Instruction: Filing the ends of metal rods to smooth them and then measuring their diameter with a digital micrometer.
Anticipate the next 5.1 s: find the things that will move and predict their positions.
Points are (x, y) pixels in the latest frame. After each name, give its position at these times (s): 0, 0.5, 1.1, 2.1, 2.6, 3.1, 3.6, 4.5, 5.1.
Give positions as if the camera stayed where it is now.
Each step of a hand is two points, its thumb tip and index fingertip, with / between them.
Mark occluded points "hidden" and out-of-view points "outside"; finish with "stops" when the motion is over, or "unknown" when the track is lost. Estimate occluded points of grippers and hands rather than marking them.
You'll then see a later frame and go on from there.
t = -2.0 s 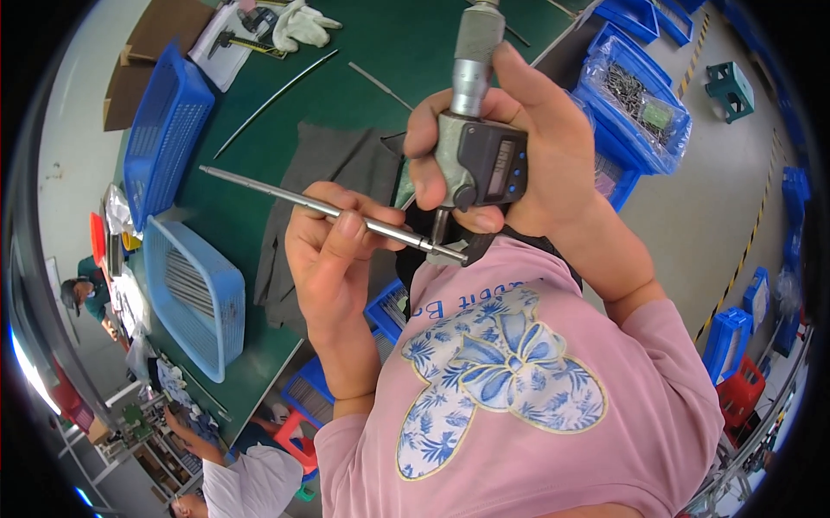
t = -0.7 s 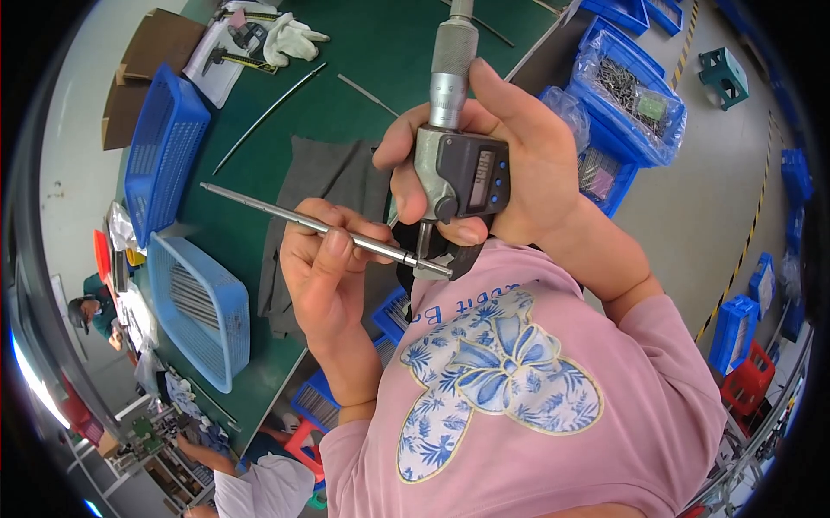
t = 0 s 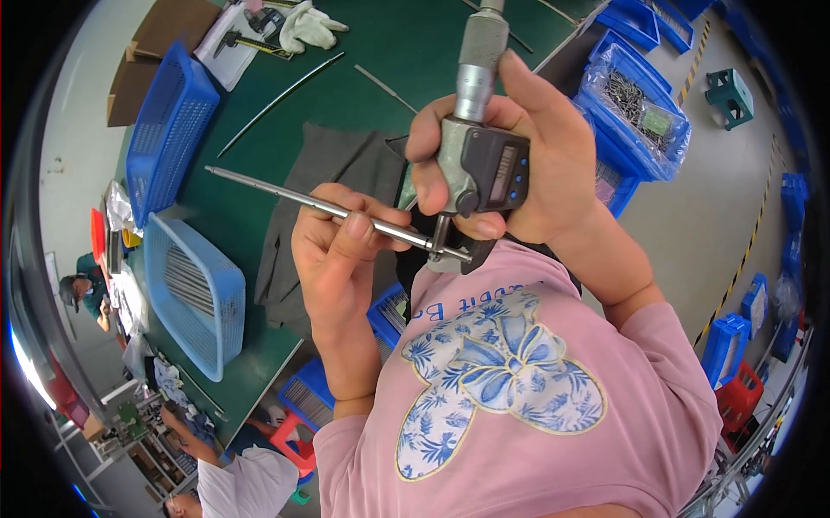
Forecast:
left hand: (352, 216)/(356, 197) (338, 219)/(349, 186) (288, 300)/(359, 237) (361, 262)/(392, 243) (365, 258)/(390, 242) (370, 256)/(391, 241) (360, 261)/(383, 246) (364, 261)/(386, 246) (357, 260)/(377, 247)
right hand: (515, 48)/(412, 145) (545, 44)/(426, 148) (452, 60)/(443, 66) (505, 41)/(436, 128) (484, 51)/(419, 140) (492, 38)/(425, 147) (485, 48)/(416, 172) (503, 55)/(416, 161) (493, 52)/(405, 168)

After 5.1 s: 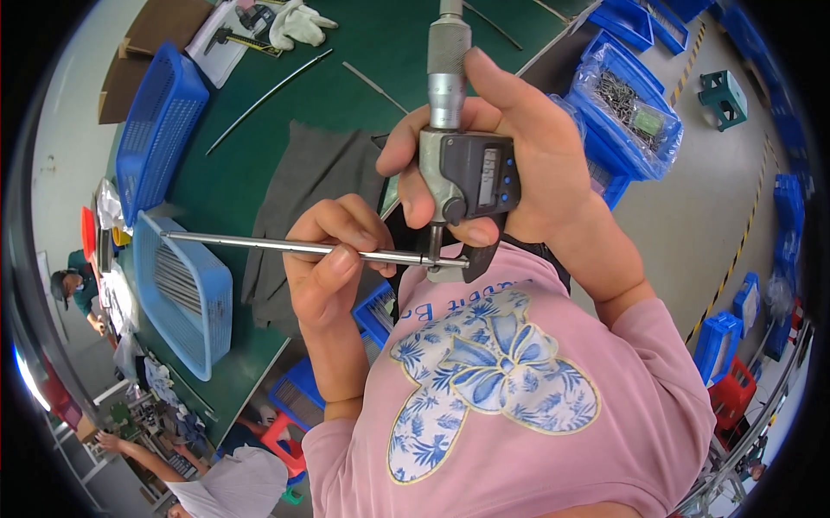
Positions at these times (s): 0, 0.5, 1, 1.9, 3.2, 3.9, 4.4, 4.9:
right hand: (481, 48)/(390, 164) (492, 45)/(399, 157) (485, 51)/(388, 164) (485, 55)/(393, 166) (480, 63)/(383, 158) (487, 61)/(406, 171) (548, 68)/(475, 95) (597, 100)/(551, 94)

